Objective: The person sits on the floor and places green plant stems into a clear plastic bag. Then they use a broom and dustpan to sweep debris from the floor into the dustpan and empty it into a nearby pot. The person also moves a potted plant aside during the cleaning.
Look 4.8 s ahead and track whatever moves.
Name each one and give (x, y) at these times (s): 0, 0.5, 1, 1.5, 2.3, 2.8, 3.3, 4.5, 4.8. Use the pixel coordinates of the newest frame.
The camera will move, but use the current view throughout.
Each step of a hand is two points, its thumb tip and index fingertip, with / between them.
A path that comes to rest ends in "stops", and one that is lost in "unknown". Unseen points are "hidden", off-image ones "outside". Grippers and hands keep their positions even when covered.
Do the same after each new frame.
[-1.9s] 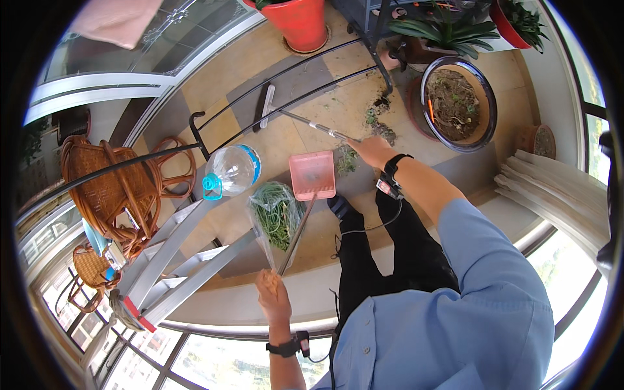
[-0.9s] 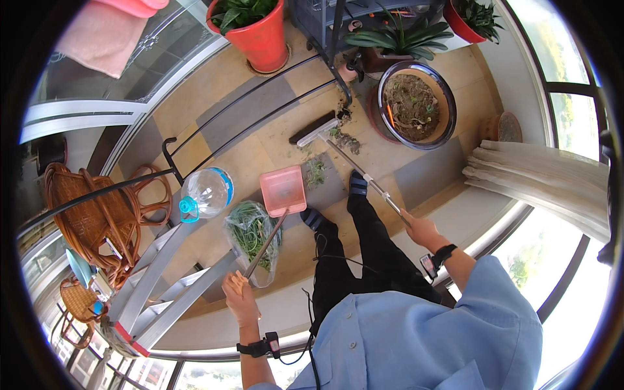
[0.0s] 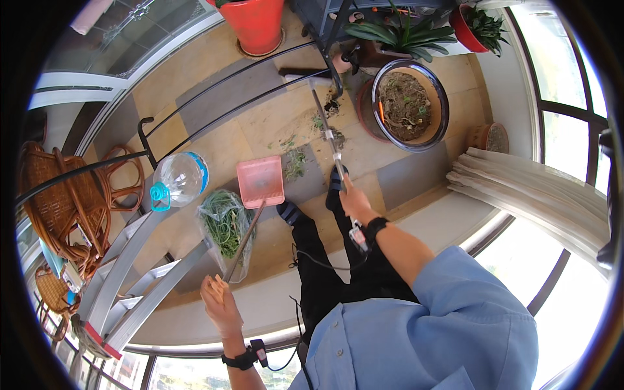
long-handled broom: (306, 76) (309, 95) (263, 120) (282, 158) (223, 179) (297, 172) (300, 205) (289, 246) (307, 192)
pink long-handled dustpan: (261, 182) (261, 192) (253, 210) (242, 240) (238, 271) (257, 272) (254, 256) (242, 276) (249, 265)
left hand: (222, 287)/(207, 278) (211, 281)/(198, 270) (218, 282)/(204, 271) (236, 317)/(219, 308) (246, 372)/(226, 362) outside outside outside outside
right hand: (341, 193)/(348, 175) (341, 201)/(346, 183) (339, 208)/(336, 188) (395, 214)/(382, 196) (322, 190)/(310, 181) (400, 151)/(389, 146) (387, 172)/(383, 167) (356, 200)/(353, 199) (397, 145)/(385, 144)

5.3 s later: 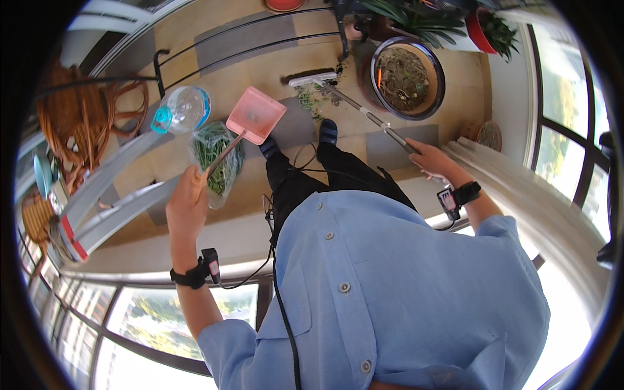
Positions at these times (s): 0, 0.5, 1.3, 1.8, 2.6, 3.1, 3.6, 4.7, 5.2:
long-handled broom: (312, 79) (339, 80) (324, 89) (325, 95) (289, 104) (302, 87) (299, 91) (283, 93) (326, 74)
pink long-handled dustpan: (256, 115) (271, 106) (280, 99) (279, 100) (275, 106) (268, 106) (268, 106) (233, 107) (255, 101)
left hand: (201, 189)/(194, 167) (217, 130)/(222, 109) (236, 95)/(244, 77) (227, 108)/(236, 88) (224, 126)/(234, 107) (208, 129)/(212, 110) (205, 134)/(210, 115) (137, 175)/(138, 151) (187, 138)/(193, 117)
right hand: (413, 155)/(406, 138) (347, 133)/(346, 136) (313, 165)/(313, 164) (343, 188)/(342, 180) (312, 191)/(312, 180) (301, 164)/(302, 160) (311, 181)/(312, 171) (335, 171)/(331, 159) (346, 165)/(347, 154)

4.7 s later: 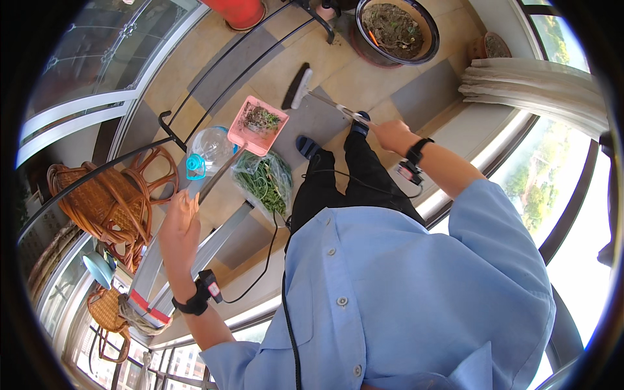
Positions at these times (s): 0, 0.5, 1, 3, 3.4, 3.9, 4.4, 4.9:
long-handled broom: (298, 88) (327, 52) (301, 97) (401, 47) (363, 58) (358, 60) (377, 61) (385, 46)
pink long-handled dustpan: (257, 126) (275, 113) (282, 114) (290, 89) stops
large glazed pot of soil: (395, 30) (395, 30) (395, 30) (395, 30) (394, 30) (396, 33) (405, 42) (417, 57)
left hand: (192, 215)/(183, 192) (228, 161)/(225, 140) (243, 151)/(240, 132) (349, 59)/(341, 54) (334, 60)/(324, 57) (335, 29)/(325, 28) (327, 12)/(323, 10) (343, 35)/(339, 34)
right hand: (383, 136)/(373, 127) (390, 126)/(385, 115) (362, 163)/(355, 155) (411, 73)/(411, 76) (422, 38)/(427, 38) (421, 34)/(424, 36) (436, 67)/(438, 74) (461, 70)/(467, 74)

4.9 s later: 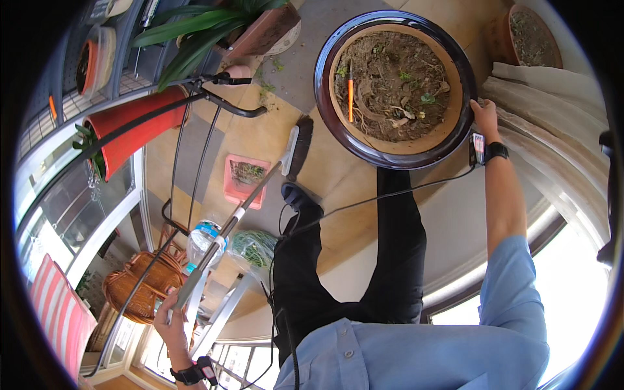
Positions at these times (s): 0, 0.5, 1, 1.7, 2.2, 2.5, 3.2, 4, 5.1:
long-handled broom: (295, 148) (223, 257) (186, 234) (227, 107) (198, 138) (206, 142) (207, 159) (209, 204) (218, 212)
pink long-handled dustpan: (246, 180) (246, 180) (246, 180) (246, 182) (245, 181) (245, 183) (243, 184) (260, 161) (250, 169)
left hand: (177, 307)/(176, 298) (245, 343)/(237, 333) (164, 316)/(146, 310) (186, 301)/(179, 294) (177, 295)/(171, 290) (174, 297)/(170, 290) (175, 299)/(169, 293) (177, 293)/(170, 286) (184, 291)/(179, 288)
right hand: (471, 99)/(484, 100) (250, 273)/(247, 287) (264, 305)/(268, 300) (285, 180)/(288, 182) (272, 209)/(276, 203) (303, 216)/(306, 201) (311, 248)/(312, 239) (286, 281)/(286, 275) (255, 256)/(258, 258)

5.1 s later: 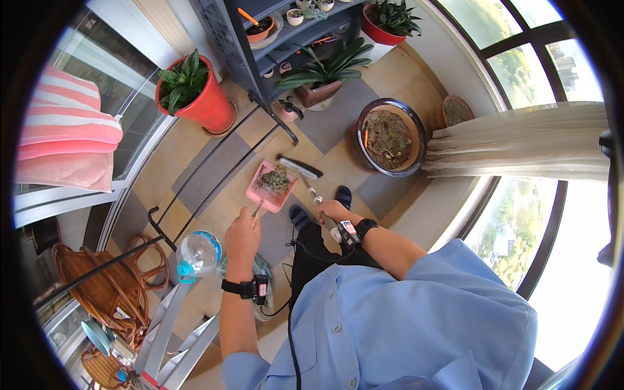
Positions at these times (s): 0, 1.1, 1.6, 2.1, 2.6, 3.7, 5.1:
long-handled broom: (300, 168) (345, 139) (329, 135) (307, 159) (305, 166) (315, 143) (339, 35)
long-leaved plant in square brown pot: (322, 80) (322, 80) (322, 80) (322, 79) (324, 84) (369, 85) (369, 85)
left hand: (256, 218)/(248, 216) (257, 202)/(234, 185) (310, 210)/(293, 199) (303, 270)/(299, 268) (294, 274)/(289, 273) (282, 266)/(277, 259) (304, 161)/(277, 144)
right hand: (317, 210)/(317, 214) (342, 170)/(341, 170) (313, 174)/(313, 184) (323, 96)/(324, 90) (326, 100)/(329, 96) (338, 164)/(341, 168) (349, 81)/(345, 85)

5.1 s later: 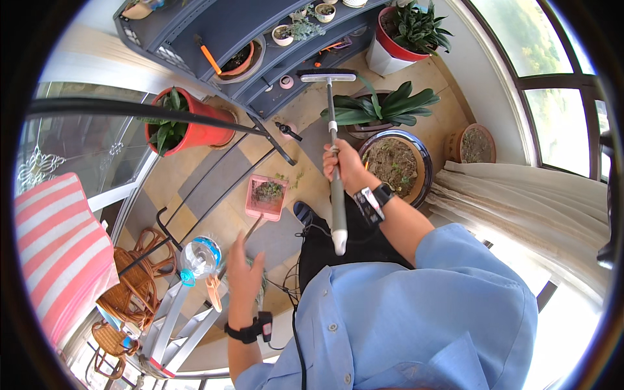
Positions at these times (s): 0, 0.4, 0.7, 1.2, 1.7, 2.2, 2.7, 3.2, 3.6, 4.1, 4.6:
long-handled broom: (328, 76) (328, 72) (342, 71) (355, 78) (303, 111) (286, 113) (281, 122) (285, 116) (282, 121) (270, 113) (268, 122)
left hand: (261, 259)/(240, 236) (238, 298)/(208, 285) (220, 297)/(206, 285) (215, 295)/(205, 283) (212, 290)/(203, 282) (210, 287)/(200, 281) (214, 290)/(204, 285) (211, 286)/(201, 280) stops
right hand: (333, 141)/(327, 147) (335, 113)/(338, 120) (366, 121)/(365, 128) (328, 111)/(328, 116) (324, 168)/(326, 175) (330, 158)/(337, 165) (335, 158)/(344, 164) (358, 168)/(362, 172) (369, 187)/(367, 189) (305, 178)/(307, 181) (318, 193)/(319, 194)

